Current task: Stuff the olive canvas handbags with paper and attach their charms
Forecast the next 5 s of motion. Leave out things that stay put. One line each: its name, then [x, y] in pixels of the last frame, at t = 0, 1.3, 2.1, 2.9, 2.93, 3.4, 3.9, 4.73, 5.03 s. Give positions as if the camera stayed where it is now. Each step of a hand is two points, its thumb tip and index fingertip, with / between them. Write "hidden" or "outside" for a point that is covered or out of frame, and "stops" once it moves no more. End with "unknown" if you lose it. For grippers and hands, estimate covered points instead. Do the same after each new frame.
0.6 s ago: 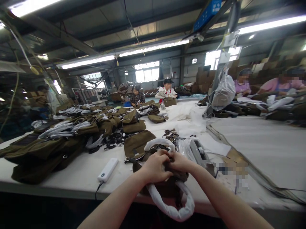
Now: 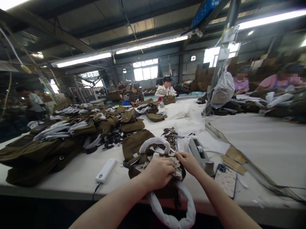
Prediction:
olive canvas handbag with white-wrapped handles: [160, 181] [155, 183] [150, 182] [154, 178] [154, 178] [156, 180] [160, 183] [152, 189] [147, 196]
crumpled beige stuffing paper: [171, 164] [159, 167] hidden [157, 169] [157, 169] hidden hidden hidden hidden
left hand: [174, 178]/[178, 177] [160, 172]/[159, 167] [146, 179]/[136, 174] [148, 186]/[149, 171] [147, 186]/[149, 170] [161, 160]/[163, 168] [181, 173]/[170, 177] [174, 180]/[166, 186] [165, 186]/[157, 193]
right hand: [175, 154]/[174, 159] [165, 168]/[165, 171] unknown

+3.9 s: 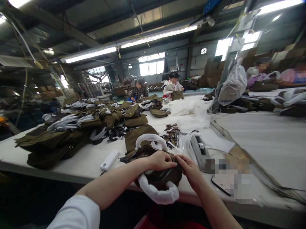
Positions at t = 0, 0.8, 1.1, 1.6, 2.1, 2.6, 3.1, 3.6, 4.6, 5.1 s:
olive canvas handbag with white-wrapped handles: [158, 173] [151, 178] [146, 183] [148, 183] [153, 182] [161, 179] [164, 183] [166, 181] [152, 168] [153, 167]
left hand: [178, 165]/[168, 168] [170, 171]/[163, 176] [161, 175]/[153, 181] [152, 177]/[144, 182] [134, 170]/[126, 173] [122, 155]/[120, 162] [143, 175]/[151, 170] [149, 181]/[150, 176] [128, 159]/[133, 160] [119, 153]/[122, 151]
right hand: [177, 157]/[174, 158] [170, 164]/[169, 165] [165, 167]/[164, 168] [163, 170]/[165, 168] [169, 166]/[172, 163] [186, 158]/[188, 157] [183, 163]/[187, 160] [186, 163]/[188, 161] [176, 158]/[178, 156] [178, 157]/[180, 155]

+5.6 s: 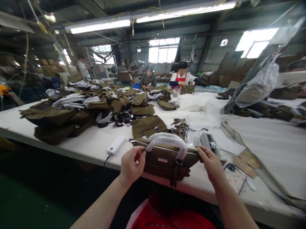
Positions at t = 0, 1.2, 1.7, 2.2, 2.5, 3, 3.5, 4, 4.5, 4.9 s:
brown cardboard hang tag: hidden [250, 165] [252, 169] [254, 174] [216, 203] [204, 197] [195, 200] [201, 198] [188, 188] [185, 188]
right hand: [199, 148]/[198, 147] [250, 172]/[249, 173] unknown

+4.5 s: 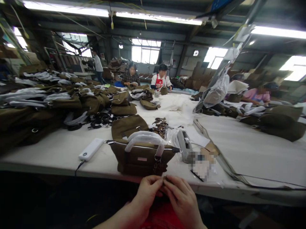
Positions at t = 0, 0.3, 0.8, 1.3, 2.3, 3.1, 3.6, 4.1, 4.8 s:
olive canvas handbag with white-wrapped handles: [142, 158] [142, 158] [142, 158] [140, 154] [147, 158] [147, 159] [147, 160] [149, 156] [149, 155]
brown cardboard hang tag: [164, 183] [161, 184] [142, 172] [125, 163] [135, 158] [135, 157] [135, 156] [140, 158] [134, 164]
left hand: [167, 179]/[168, 182] [163, 177]/[164, 181] [120, 157]/[123, 158] [126, 147]/[131, 146] [137, 143]/[135, 146] [139, 142]/[140, 142] [142, 139]/[140, 141] [142, 138]/[141, 142] [137, 162]/[136, 156]

